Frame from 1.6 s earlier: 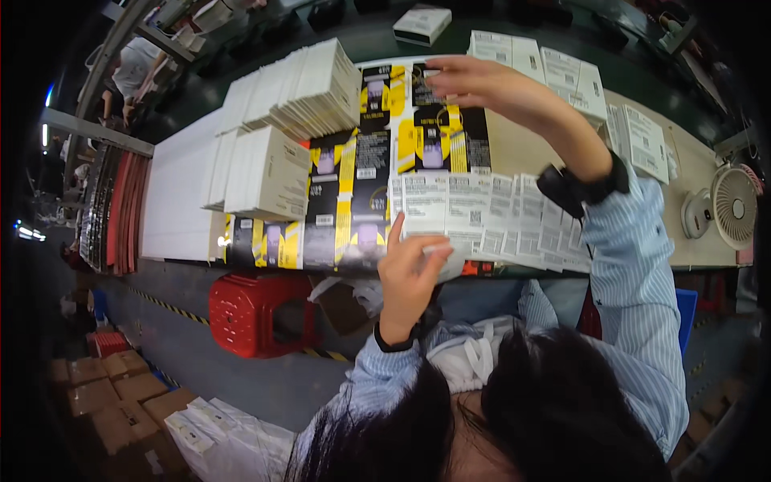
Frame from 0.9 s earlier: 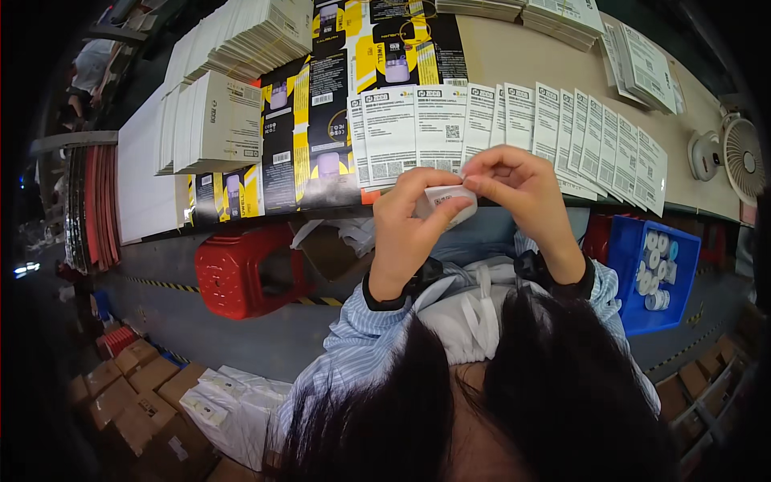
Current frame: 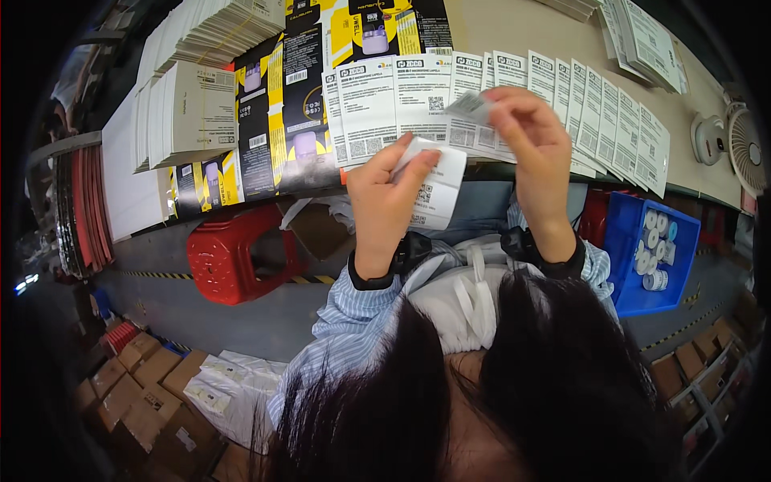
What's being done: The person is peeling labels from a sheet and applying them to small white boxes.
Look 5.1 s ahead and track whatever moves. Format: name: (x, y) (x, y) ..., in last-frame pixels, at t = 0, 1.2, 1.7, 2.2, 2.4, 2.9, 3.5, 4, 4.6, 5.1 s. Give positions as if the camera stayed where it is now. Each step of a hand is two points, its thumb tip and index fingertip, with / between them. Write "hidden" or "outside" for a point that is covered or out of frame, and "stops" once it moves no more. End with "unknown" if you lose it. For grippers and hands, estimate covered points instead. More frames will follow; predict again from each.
white label backing sheet: (434, 184) (485, 185) (421, 195) (423, 195) (421, 194) (421, 197) (426, 182) stops
QR code label: (436, 106) (459, 91) (397, 108) (395, 110) (397, 110) (400, 109) (401, 110) (396, 108) stops
QR code label: (470, 108) (486, 23) hidden hidden hidden hidden hidden hidden hidden hidden
flat white printed box: (423, 96) (466, 110) hidden hidden hidden hidden hidden hidden hidden hidden
left hand: (427, 155)/(419, 148) (484, 179)/(454, 181) (425, 190)/(404, 190) (425, 192)/(401, 195) (423, 187)/(401, 193) (422, 185)/(402, 193) (427, 170)/(405, 176) stops
right hand: (479, 125)/(487, 104) (479, 89)/(499, 37) (407, 104)/(423, 50) (404, 106)/(417, 52) (399, 108)/(401, 52) (408, 102)/(421, 62) (407, 105)/(422, 68) (403, 103)/(414, 54) (401, 103)/(414, 54) (397, 105)/(403, 60)

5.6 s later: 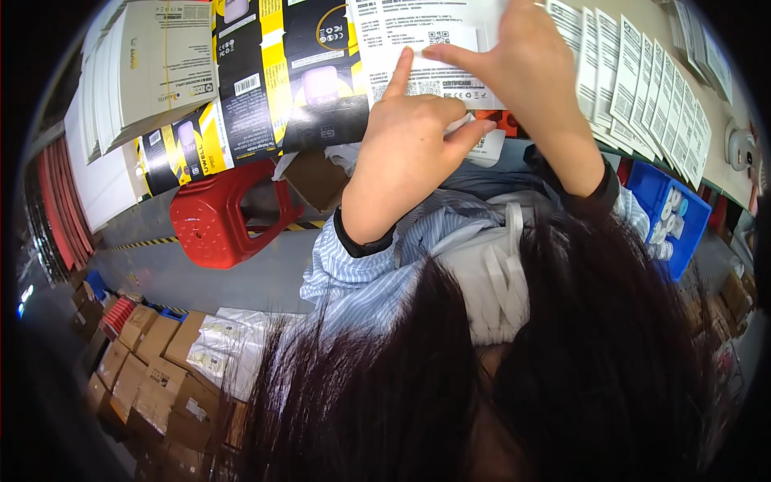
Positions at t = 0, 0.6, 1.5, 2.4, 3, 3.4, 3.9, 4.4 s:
white label backing sheet: (484, 145) (459, 147) (463, 151) (460, 148) (471, 162) (470, 154) (456, 132) (465, 136)
QR code label: hidden (372, 4) (431, 40) (424, 43) hidden hidden hidden hidden
QR code label: hidden hidden hidden hidden hidden hidden (458, 117) (444, 35)
flat white printed box: (434, 46) (448, 44) (498, 72) hidden hidden hidden hidden hidden
flat white printed box: hidden (419, 47) (419, 47) (419, 47) (472, 40) (511, 38) (515, 31) hidden
left hand: (485, 128)/(457, 131) (456, 139)/(429, 141) (462, 145)/(434, 148) (454, 143)/(424, 153) (469, 158)/(440, 166) (467, 151)/(439, 161) (474, 133)/(445, 107) (462, 127)/(444, 120)
right hand: (447, 45)/outside (433, 80)/(409, 9) (448, 30)/(455, 27) (445, 29)/outside (459, 111)/(436, 48) (492, 102)/(478, 43) (495, 104)/(490, 79) (456, 20)/(460, 21)

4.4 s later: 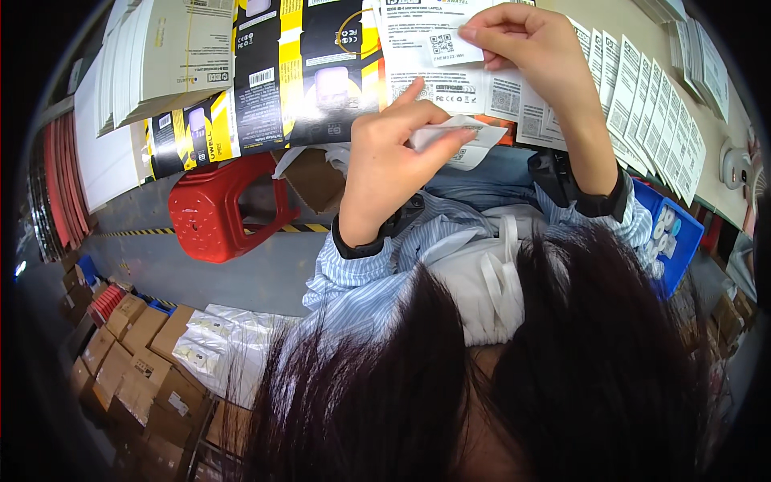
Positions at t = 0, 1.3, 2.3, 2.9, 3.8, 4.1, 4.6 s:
white label backing sheet: (464, 141) (438, 156) (459, 131) (461, 131) (462, 137) (465, 138) (456, 126)
QR code label: hidden hidden (451, 106) (463, 42) (442, 55) stops
flat white printed box: (434, 53) (462, 53) (497, 42) (497, 42) hidden hidden hidden
left hand: (462, 133)/(446, 125) (442, 149)/(428, 146) (456, 118)/(444, 96) (473, 129)/(445, 131) (468, 133)/(449, 134) (470, 133)/(450, 131) (434, 123)/(420, 110)
right hand: (464, 32)/(467, 34) (452, 117)/(437, 54) (482, 119)/(490, 105) (500, 35)/(499, 32) (469, 55)/(485, 37) (480, 48)/(496, 17) (660, 94)/(669, 55)

